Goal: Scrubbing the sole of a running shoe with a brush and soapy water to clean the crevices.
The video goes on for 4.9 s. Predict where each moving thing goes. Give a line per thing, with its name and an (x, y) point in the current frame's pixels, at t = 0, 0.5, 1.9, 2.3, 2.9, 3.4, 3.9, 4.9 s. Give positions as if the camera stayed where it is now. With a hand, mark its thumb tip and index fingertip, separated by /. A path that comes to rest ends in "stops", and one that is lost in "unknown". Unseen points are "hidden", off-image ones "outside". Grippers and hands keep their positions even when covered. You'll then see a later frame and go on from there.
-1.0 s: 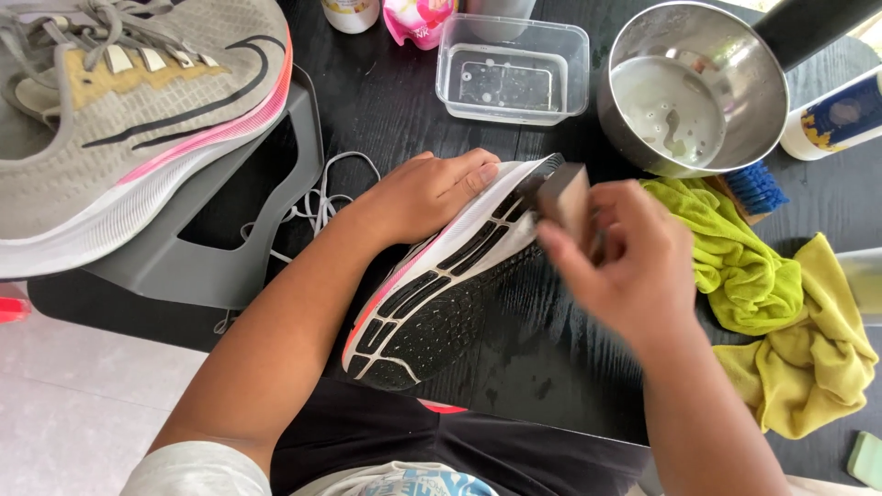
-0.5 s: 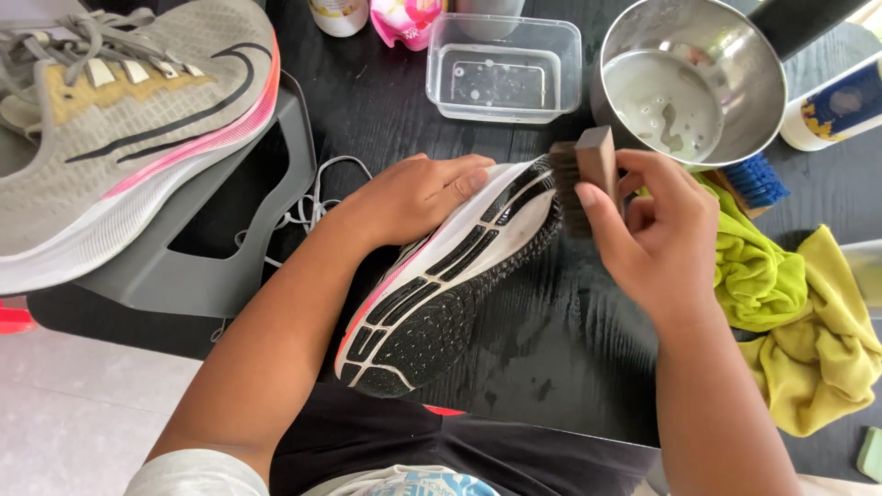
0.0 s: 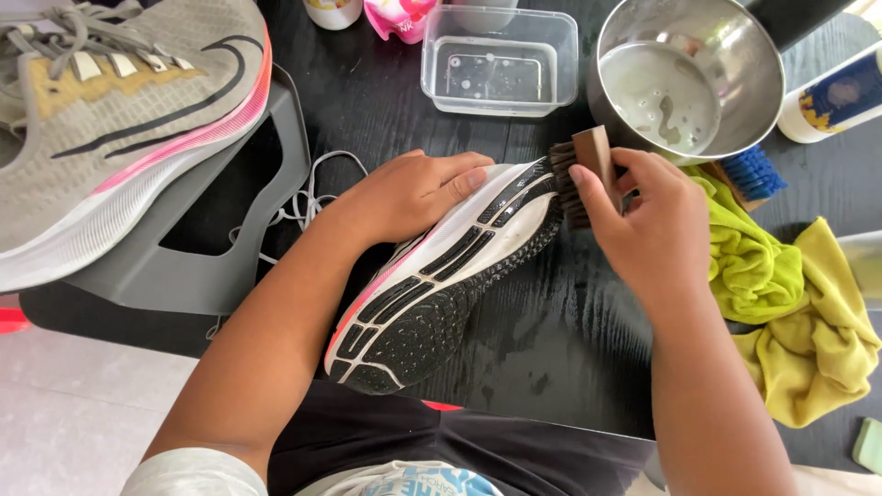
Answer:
wooden brush with dark bristles: (584, 174) (582, 166) (515, 222) (521, 217) (571, 183) (570, 181) (567, 184) (585, 167)
right hand: (580, 173)/(603, 170) (566, 187)/(593, 167) (499, 258)/(537, 227) (506, 251)/(542, 225) (541, 223)/(589, 219) (539, 225)/(589, 208) (539, 228)/(584, 207) (578, 174)/(608, 150)

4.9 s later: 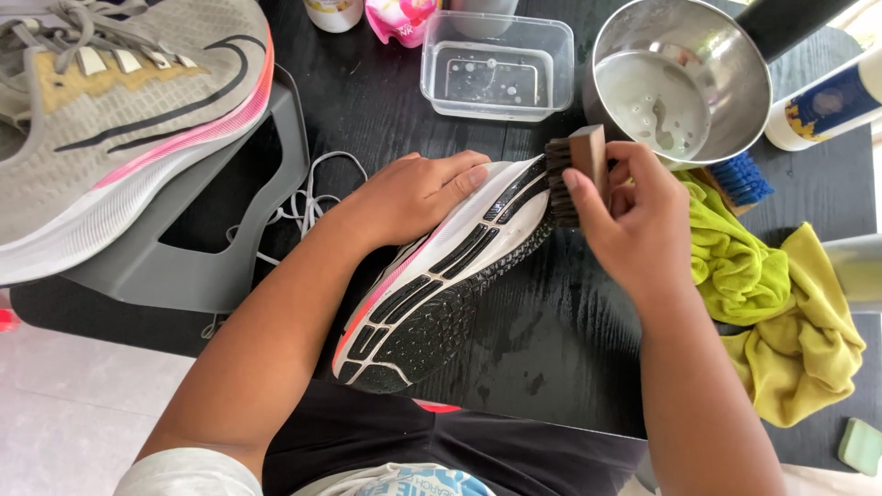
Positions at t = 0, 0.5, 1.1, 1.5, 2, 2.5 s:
wooden brush with dark bristles: (580, 171) (512, 253) (535, 236) (536, 238) (519, 258) (543, 221)
right hand: (574, 177)/(602, 155) (527, 260)/(506, 238) (570, 231)/(521, 224) (565, 241)/(531, 227) (566, 247)/(505, 240) (580, 216)/(536, 208)

